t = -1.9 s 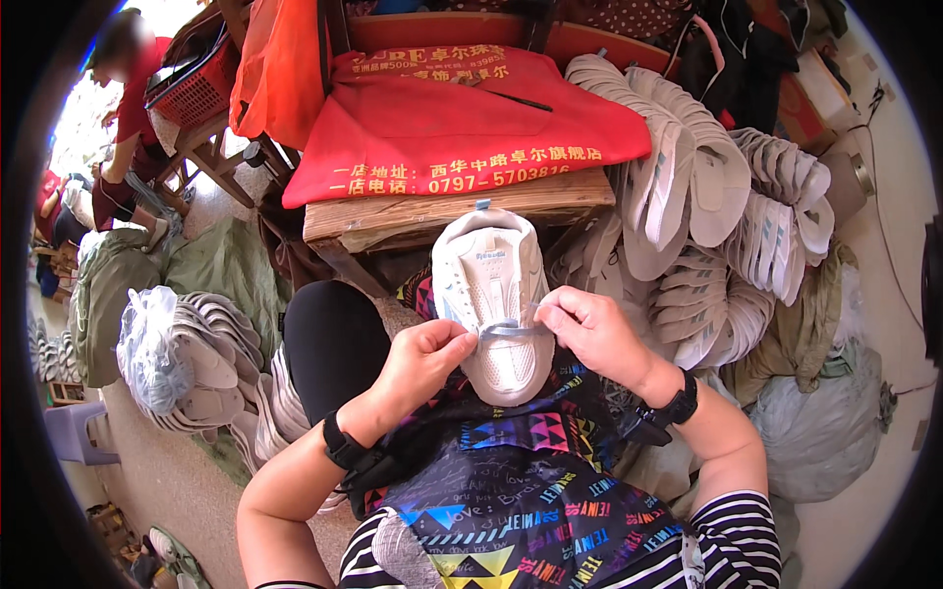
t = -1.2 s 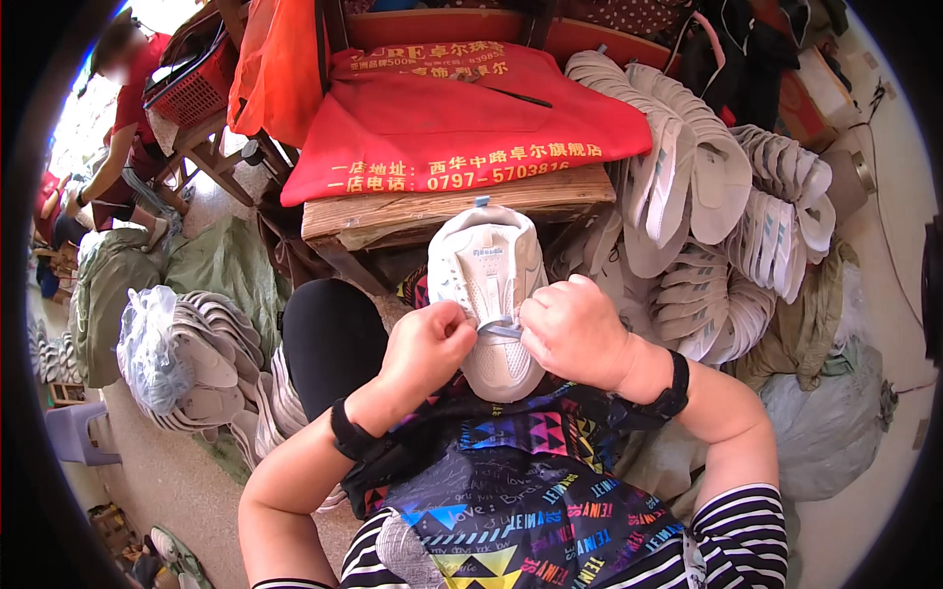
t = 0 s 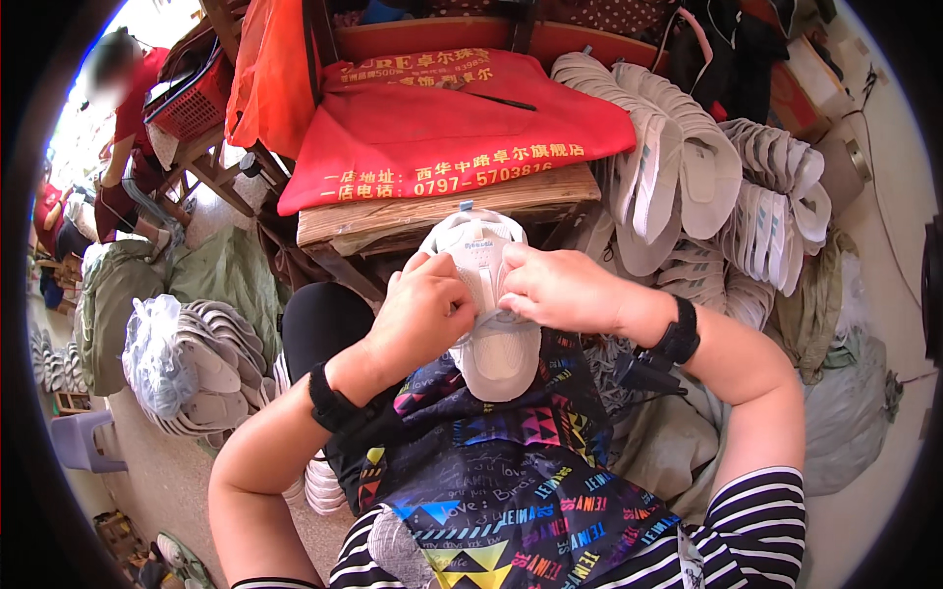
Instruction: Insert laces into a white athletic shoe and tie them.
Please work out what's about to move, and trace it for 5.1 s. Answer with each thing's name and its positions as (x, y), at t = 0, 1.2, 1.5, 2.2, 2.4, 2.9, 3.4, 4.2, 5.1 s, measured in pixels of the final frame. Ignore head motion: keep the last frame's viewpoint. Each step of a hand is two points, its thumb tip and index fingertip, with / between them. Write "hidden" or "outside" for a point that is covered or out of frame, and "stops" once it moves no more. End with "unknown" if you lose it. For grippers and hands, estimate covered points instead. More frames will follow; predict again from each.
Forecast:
light blue shoelace: (491, 320) (479, 293) (590, 228) (467, 309) (469, 310) (460, 310) (464, 307) (394, 257) (451, 299)
left hand: (469, 311)/(460, 311) (468, 288)/(475, 250) (519, 339)/(528, 368) (433, 319)/(444, 334) (446, 334)/(453, 335) (423, 331)/(415, 326) (434, 334)/(425, 335) (207, 4)/(179, 94) (188, 279)/(198, 272)
right hand: (506, 314)/(516, 304) (493, 231)/(469, 226) unknown

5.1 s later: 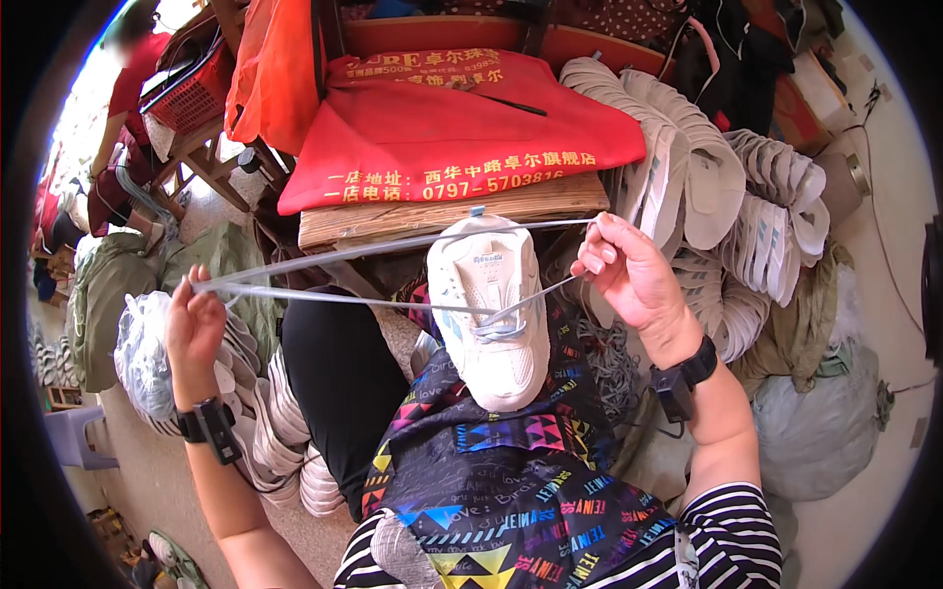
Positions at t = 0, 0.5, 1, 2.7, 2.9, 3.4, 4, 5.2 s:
light blue shoelace: (457, 308) (481, 323) (487, 317) (490, 331) (489, 333) (501, 315) (507, 321) (495, 305)
left hand: (180, 279)/(191, 272) (146, 327)/(145, 318) (235, 290)/(240, 272) (451, 322)/(459, 296) (447, 329)/(458, 306) (500, 309)/(497, 305) unknown
right hand: (602, 221)/(595, 236) (750, 187)/(746, 186) (759, 229)/(751, 223) (524, 307)/(511, 288) (525, 318)/(522, 300) (516, 269)/(509, 278) (526, 191)/(475, 217) (755, 195)/(746, 190)

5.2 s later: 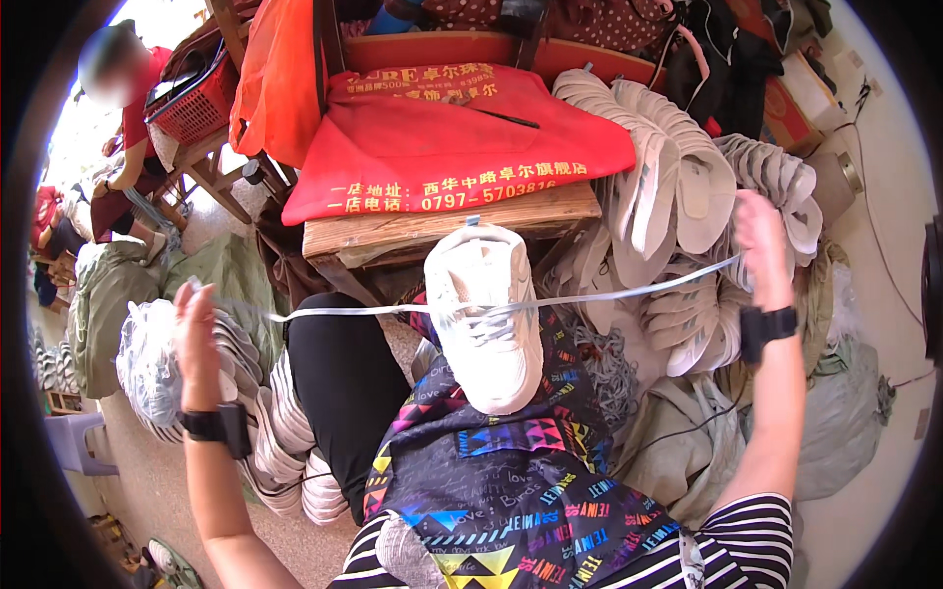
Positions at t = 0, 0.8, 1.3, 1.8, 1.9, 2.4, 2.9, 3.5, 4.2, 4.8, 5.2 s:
white athletic shoe: (486, 318) (486, 318) (474, 319) (479, 316) (479, 319) (479, 319) (472, 323) (462, 326) (460, 325) (467, 325) (470, 326)
light blue shoelace: (486, 312) (482, 323) (474, 332) (481, 331) (482, 331) (480, 323) (476, 326) (473, 328) (465, 331) (475, 325) (480, 329)
left hand: (196, 303)/(191, 291) (444, 323)/(446, 332) (436, 329)/(432, 340) (441, 320)/(445, 298) (441, 325)/(447, 302) (457, 309)/(449, 311) (414, 307)/(424, 305) (418, 317)/(426, 316) (415, 316)/(421, 314) (449, 326)/(440, 322) (444, 322)/(436, 322)
right hand: (739, 193)/(730, 189) (518, 303)/(528, 306) (522, 317)/(522, 312) (517, 308)/(491, 280) (520, 309)/(499, 282) (497, 294)/(498, 292) (492, 296)/(485, 281) (503, 298)/(493, 279) (481, 303)/(464, 275) (425, 199)/(415, 180) (455, 283)/(457, 275)

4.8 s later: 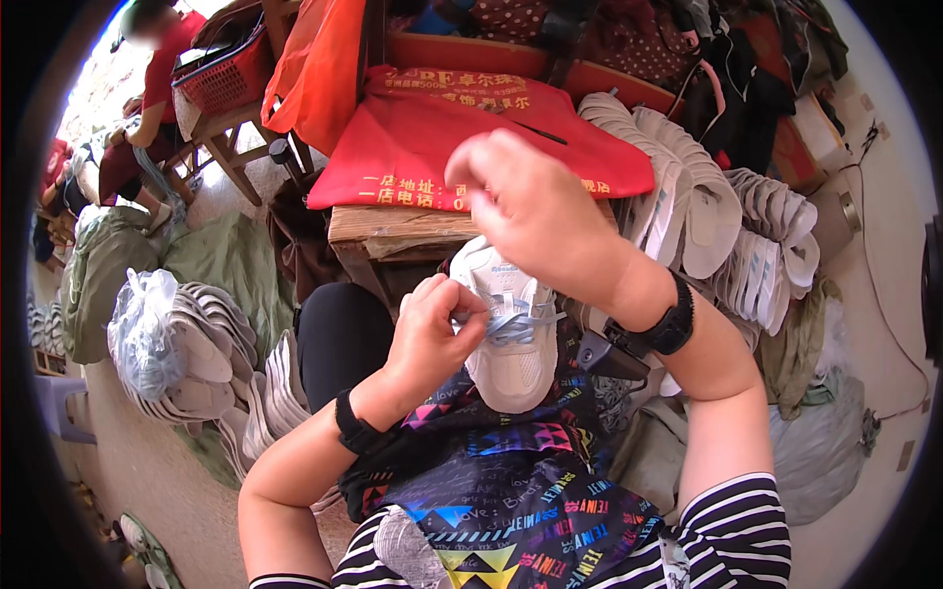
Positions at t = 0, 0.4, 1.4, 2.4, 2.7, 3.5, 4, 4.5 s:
light blue shoelace: (510, 321) (509, 327) (513, 326) (522, 305) (522, 307) (514, 313) (506, 308) (501, 311)
left hand: (479, 321)/(471, 316) (474, 317)/(467, 316) (491, 302)/(492, 294) (465, 332)/(464, 321) (476, 335)/(479, 329) (471, 305)/(483, 288) (317, 241)/(318, 237) (207, 255)/(210, 253)
right hand: (484, 195)/(478, 176) (492, 281)/(495, 273) (538, 312)/(539, 290) (762, 192)/(763, 183) (779, 205)/(783, 198) (651, 288)/(650, 274) (555, 332)/(562, 321) (569, 302)/(566, 288)

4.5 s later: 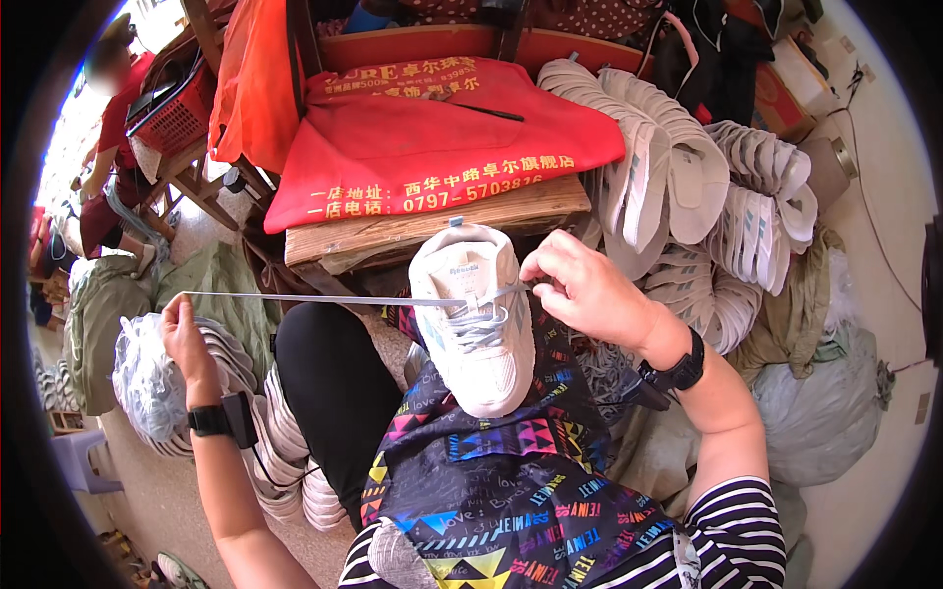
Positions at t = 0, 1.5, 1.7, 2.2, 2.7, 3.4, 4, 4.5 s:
left hand: (187, 294)/(190, 292) (431, 315)/(430, 334) (418, 297)/(423, 326) (366, 284)/(367, 312) (279, 332)/(276, 326) (194, 338)/(192, 326) (400, 293)/(412, 288) (432, 319)/(430, 330)
right hand: (538, 292)/(534, 278) (498, 315)/(498, 302) (496, 307)/(499, 297) (495, 301)/(500, 295) (578, 282)/(580, 278) (754, 265)/(756, 252) (520, 290)/(522, 289) (511, 303)/(506, 286)

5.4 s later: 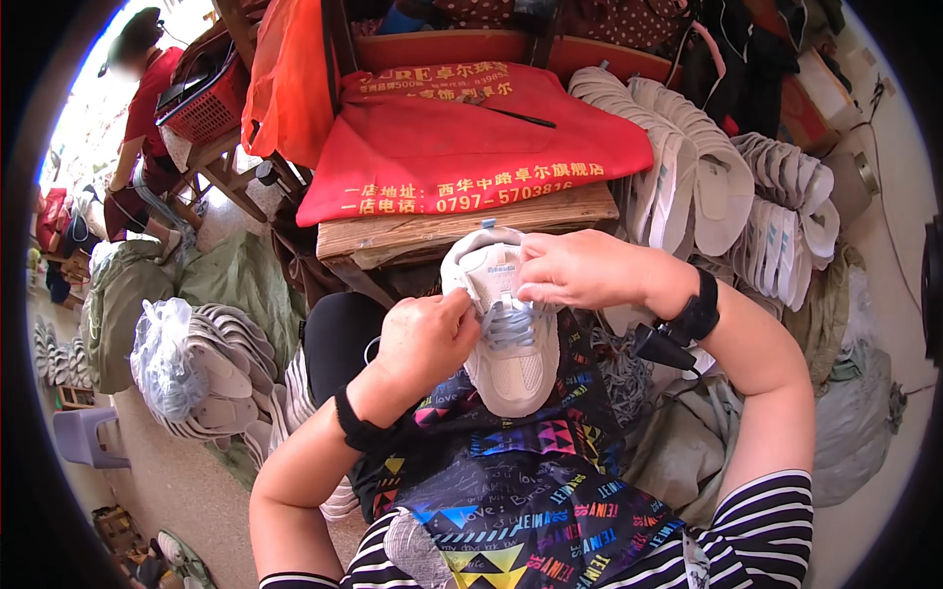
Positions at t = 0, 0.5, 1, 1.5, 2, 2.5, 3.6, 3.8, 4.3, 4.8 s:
left hand: (467, 316)/(456, 317) (475, 312)/(469, 305) (471, 205)/(493, 218) (365, 233)/(388, 215) (205, 262)/(205, 244) (253, 261)/(245, 239) (457, 307)/(451, 317) (458, 304)/(452, 290) (458, 299)/(451, 292) (502, 251)/(513, 254)
right hand: (532, 302)/(531, 290) (515, 294)/(518, 290) (522, 205)/(516, 172) (552, 173)/(539, 179) (773, 176)/(765, 173) (707, 192)/(699, 189) (538, 294)/(544, 290) (542, 274)/(529, 260) (529, 292)/(534, 281) (505, 215)/(502, 218)

